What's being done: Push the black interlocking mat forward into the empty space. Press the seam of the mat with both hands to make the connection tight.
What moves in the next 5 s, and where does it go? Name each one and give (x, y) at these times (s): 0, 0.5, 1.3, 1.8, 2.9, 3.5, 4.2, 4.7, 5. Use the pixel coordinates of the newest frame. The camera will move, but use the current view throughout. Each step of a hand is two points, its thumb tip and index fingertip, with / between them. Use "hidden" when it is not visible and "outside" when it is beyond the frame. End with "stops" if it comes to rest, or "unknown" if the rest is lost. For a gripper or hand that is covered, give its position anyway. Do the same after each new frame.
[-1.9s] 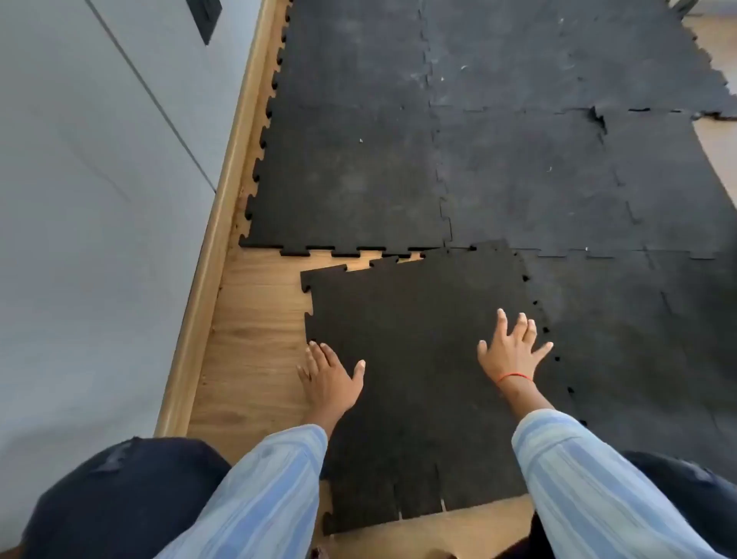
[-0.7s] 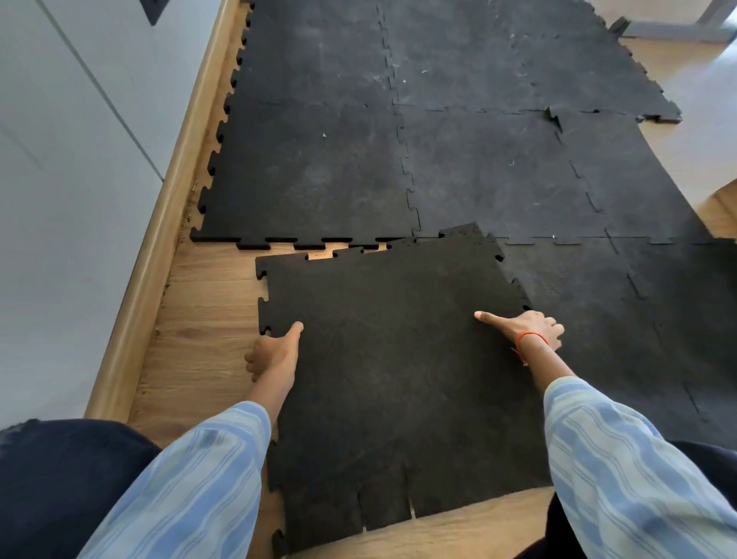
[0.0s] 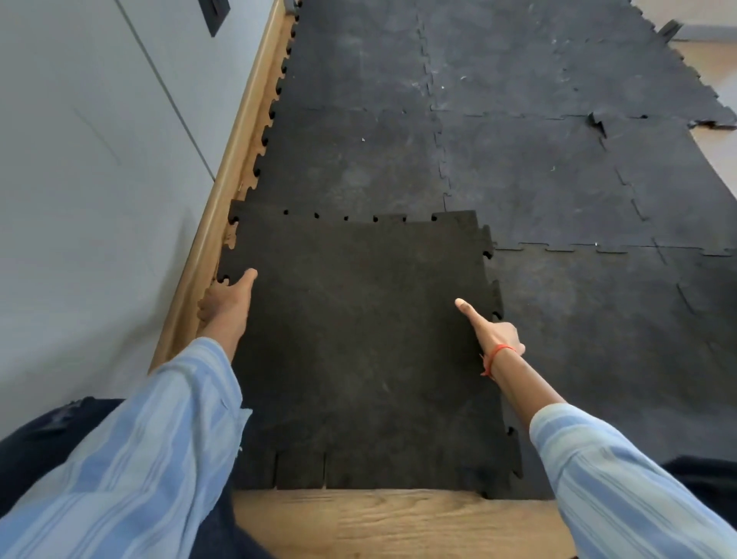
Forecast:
black interlocking mat: (363, 337) (344, 352) (356, 339) (356, 343) (346, 343) (335, 342) stops
left hand: (252, 271)/(222, 284) (298, 282)/(254, 284) (338, 284)/(315, 223) (337, 288)/(317, 226) (337, 273)/(282, 239) (375, 282)/(358, 249) (419, 275)/(415, 250) (456, 263)/(433, 235) (455, 265)/(435, 235)
right hand: (458, 295)/(480, 334) (430, 317)/(463, 337) (396, 287)/(419, 239) (409, 292)/(421, 232) (394, 297)/(419, 265) (395, 303)/(425, 246) (430, 293)/(469, 267) (462, 286)/(477, 275) (476, 286)/(475, 275)

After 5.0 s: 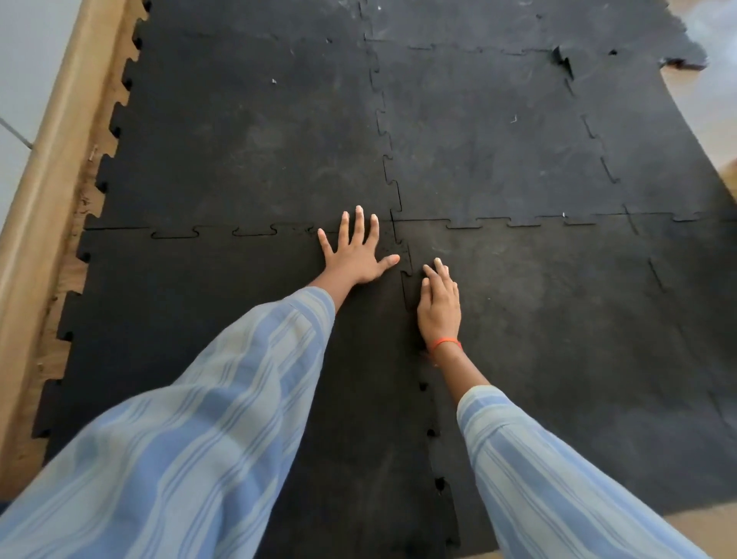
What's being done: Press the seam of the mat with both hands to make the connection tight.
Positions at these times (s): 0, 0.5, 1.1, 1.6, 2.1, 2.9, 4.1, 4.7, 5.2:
left hand: (399, 254)/(373, 214) (406, 322)/(372, 262) (422, 367)/(388, 297) (421, 362)/(388, 296) (429, 416)/(384, 326) (404, 419)/(380, 354) (388, 302)/(396, 270) (353, 253)/(353, 224) (285, 264)/(255, 227)
right hand: (426, 281)/(425, 265) (434, 311)/(462, 298) (453, 356)/(465, 336) (439, 358)/(456, 349) (447, 408)/(463, 391) (435, 456)/(447, 439) (390, 348)/(403, 314) (379, 286)/(393, 257) (330, 272)/(349, 238)

